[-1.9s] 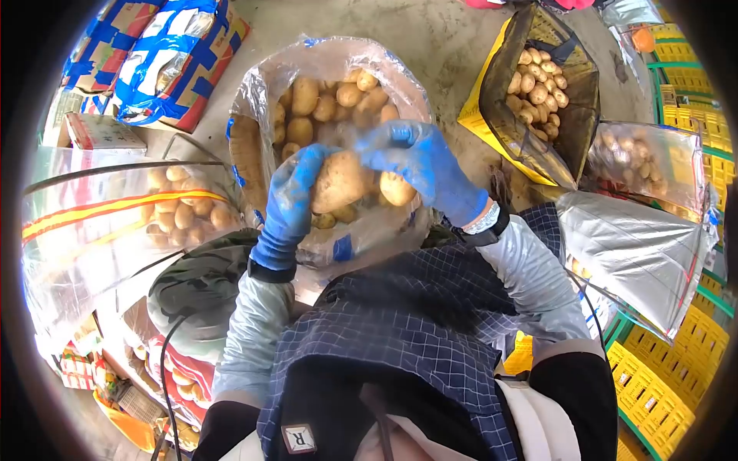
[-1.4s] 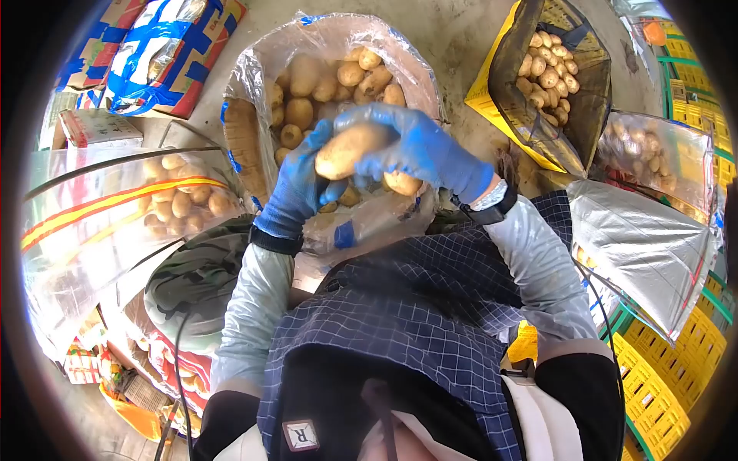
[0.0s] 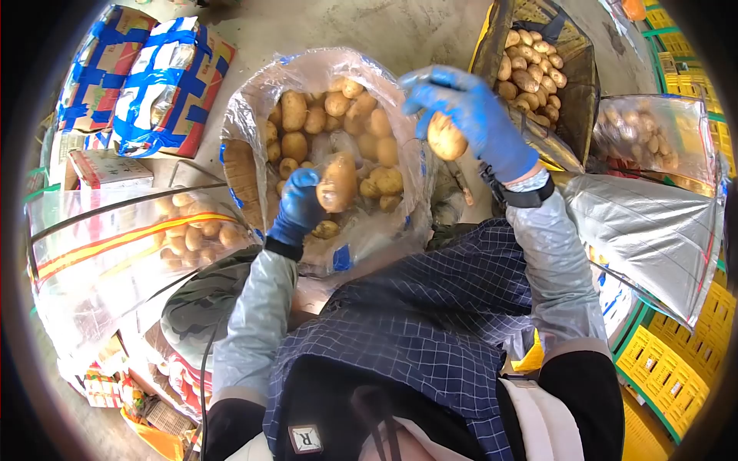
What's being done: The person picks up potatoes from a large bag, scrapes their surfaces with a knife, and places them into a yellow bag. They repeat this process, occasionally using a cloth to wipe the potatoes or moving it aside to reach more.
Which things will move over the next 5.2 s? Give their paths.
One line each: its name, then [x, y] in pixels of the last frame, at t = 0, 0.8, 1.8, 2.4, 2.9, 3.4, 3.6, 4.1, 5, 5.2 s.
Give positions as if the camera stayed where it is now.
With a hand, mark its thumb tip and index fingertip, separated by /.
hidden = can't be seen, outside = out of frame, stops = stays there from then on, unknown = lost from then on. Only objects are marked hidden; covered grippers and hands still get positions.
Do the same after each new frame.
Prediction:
large oval potato: [337, 183] [311, 193] [348, 168] [315, 182] [288, 194] [321, 210] [283, 200] [285, 213] [293, 213] [295, 213]
dirty grey-purple cloth: [517, 177] [517, 177] [500, 136] [297, 174] [355, 149] [316, 159] [348, 131] [267, 182] [279, 163] [317, 137]
left hand: [310, 174]/[335, 162] [282, 194]/[308, 175] [319, 177]/[341, 166] [284, 196]/[312, 176] [274, 197]/[310, 180] [308, 221]/[326, 185] [262, 205]/[313, 167] [273, 192]/[311, 181] [293, 196]/[330, 188] [283, 183]/[328, 194]

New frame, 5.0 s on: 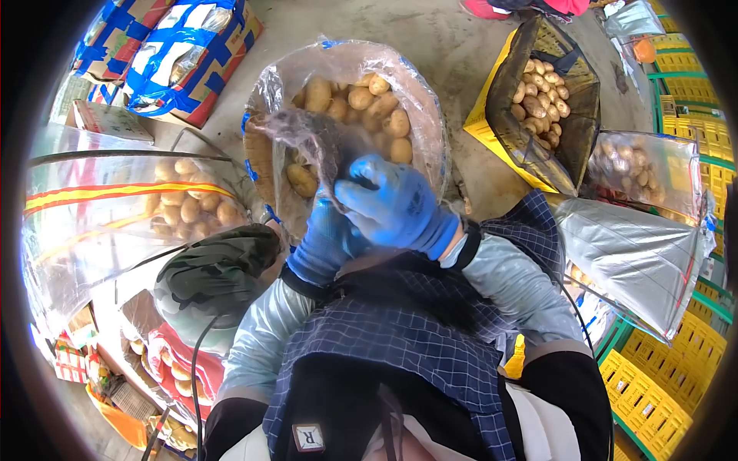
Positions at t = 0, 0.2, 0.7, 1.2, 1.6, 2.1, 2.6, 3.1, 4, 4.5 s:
large oval potato: [348, 181] [351, 181] [348, 181] [369, 171] [428, 136] [546, 127] [557, 126] [557, 126] hidden hidden
dirty grey-purple cloth: [314, 138] [355, 121] [361, 133] [433, 135] [473, 140] stops
large long pale potato: hidden hidden hidden hidden hidden [322, 87] [373, 107] [424, 141] [545, 103] [535, 93]
left hand: [331, 171]/[364, 170] [328, 154]/[375, 171] [321, 153]/[375, 173] [344, 149]/[409, 181] [402, 161]/[416, 178] [333, 96]/[303, 88] [363, 116]/[362, 110] [373, 123]/[400, 140] [373, 105]/[365, 82] [378, 107]/[393, 112]
right hand: [349, 207]/[344, 193] [375, 156]/[379, 145] [391, 166]/[392, 152] [436, 127]/[434, 104] [421, 154]/[414, 122] [550, 129]/[539, 125] [458, 106]/[450, 89] [464, 115]/[442, 121] [545, 120]/[534, 112] [433, 119]/[432, 94]

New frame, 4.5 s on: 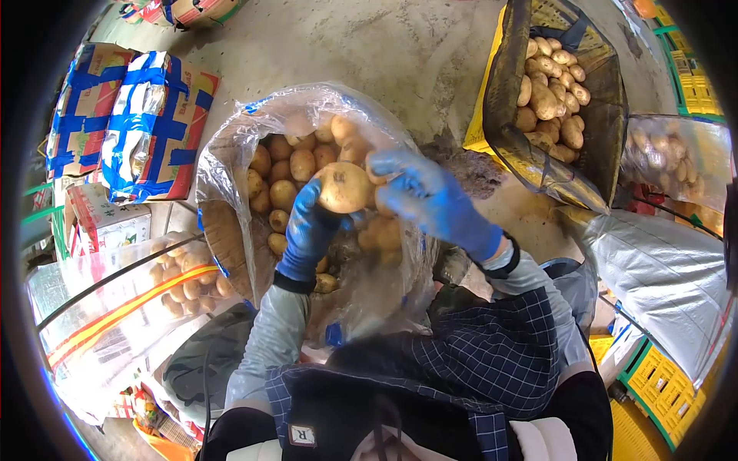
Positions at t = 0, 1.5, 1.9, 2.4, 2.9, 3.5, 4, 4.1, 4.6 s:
round potato with dark blemish: [343, 187] [439, 235] [545, 142] [407, 230] [411, 230] [413, 232] [414, 234] [415, 232] [430, 248]
round yellow potato: hidden [416, 179] [550, 117] hidden hidden hidden hidden hidden hidden
plump tan potato: hidden hidden hidden [348, 201] [377, 208] [372, 214] [384, 208] [384, 208] [383, 215]
left hand: [318, 186]/[347, 175] [345, 183]/[346, 171] [313, 158]/[298, 148] [335, 190]/[344, 167] [354, 187]/[363, 170] [385, 218]/[378, 188] [357, 191]/[374, 176] [351, 188]/[374, 174] [357, 201]/[369, 176]
right hand: [384, 195]/[378, 156] [434, 192]/[406, 176] [564, 125]/[541, 114] [382, 228]/[377, 161] [382, 243]/[380, 170] [390, 251]/[379, 189] [384, 242]/[392, 159] [387, 241]/[402, 156] [403, 225]/[398, 180]

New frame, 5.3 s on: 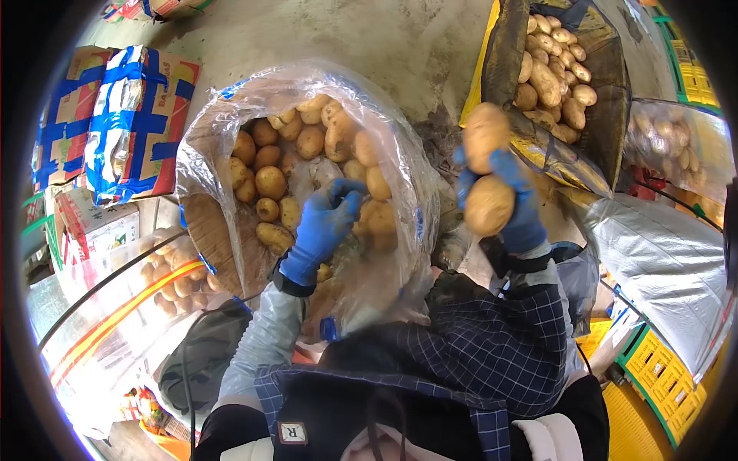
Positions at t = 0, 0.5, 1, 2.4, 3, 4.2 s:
round potato with dark blemish: [489, 205] [470, 217] [470, 223] [579, 406] hidden hidden
plump tan potato: [487, 137] [471, 143] [465, 150] hidden hidden hidden
slim oblong potato: hidden hidden [359, 166] [221, 357] [341, 387] hidden
left hand: [356, 195]/[362, 188] [377, 163]/[360, 130] [356, 167]/[367, 153] [206, 379]/[215, 339] [373, 405]/[318, 368] [345, 127]/[325, 120]
right hand: [491, 159]/[468, 147] [467, 179]/[472, 117] [469, 184]/[466, 123] [608, 425]/[614, 370] unknown

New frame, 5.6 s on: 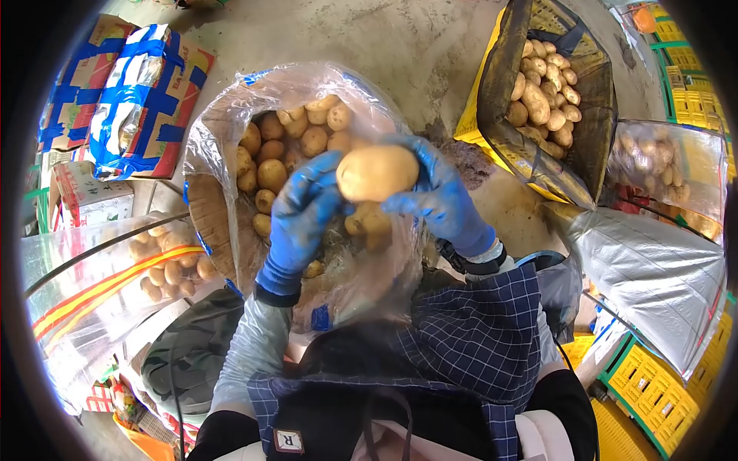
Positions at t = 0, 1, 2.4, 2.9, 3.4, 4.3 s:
smooth oval potato: [377, 173] [77, 344] hidden hidden hidden hidden
long mud-stained potato: hidden [267, 235] [258, 351] [295, 323] [302, 273] [308, 248]
round golden potato: hidden hidden [373, 270] [513, 213] [464, 168] [553, 109]
left hand: [337, 195]/[333, 157] [69, 364]/[54, 344] [209, 314]/[285, 251] [237, 264]/[315, 256] [259, 233]/[315, 227] [273, 209]/[340, 215]
right hand: [391, 199]/[388, 138] [357, 186]/[357, 176] [422, 276]/[350, 243] [569, 203]/[465, 185] [456, 172]/[472, 161] [547, 114]/[568, 104]

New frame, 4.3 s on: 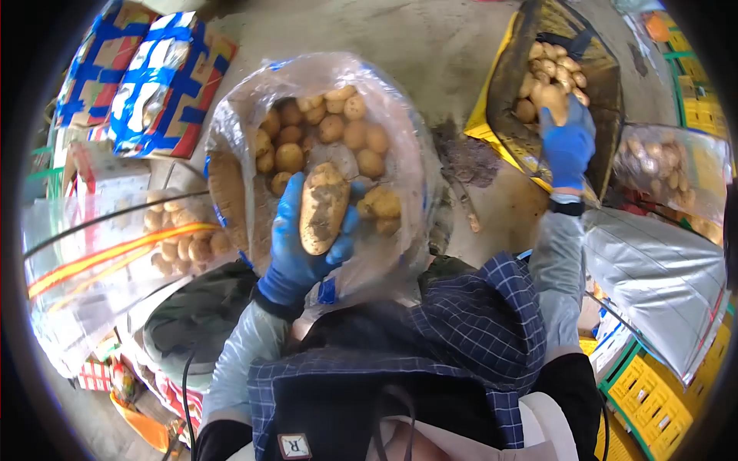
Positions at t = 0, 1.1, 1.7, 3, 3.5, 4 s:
small knife: [465, 204] [352, 226] [348, 199] [358, 202] [363, 192] [377, 188]
long mud-stained potato: [323, 207] [306, 198] [309, 204] [307, 225] [305, 225] [323, 242]
left hand: [292, 175]/[353, 186] [288, 197]/[316, 184] [278, 193]/[323, 188] [275, 205]/[324, 198] [269, 207]/[332, 204] [283, 209]/[356, 226]
right hand: [549, 108]/[569, 98] [378, 243]/[366, 217] [385, 220]/[374, 195] [393, 214]/[385, 190] [397, 213]/[390, 190] [404, 211]/[398, 187]

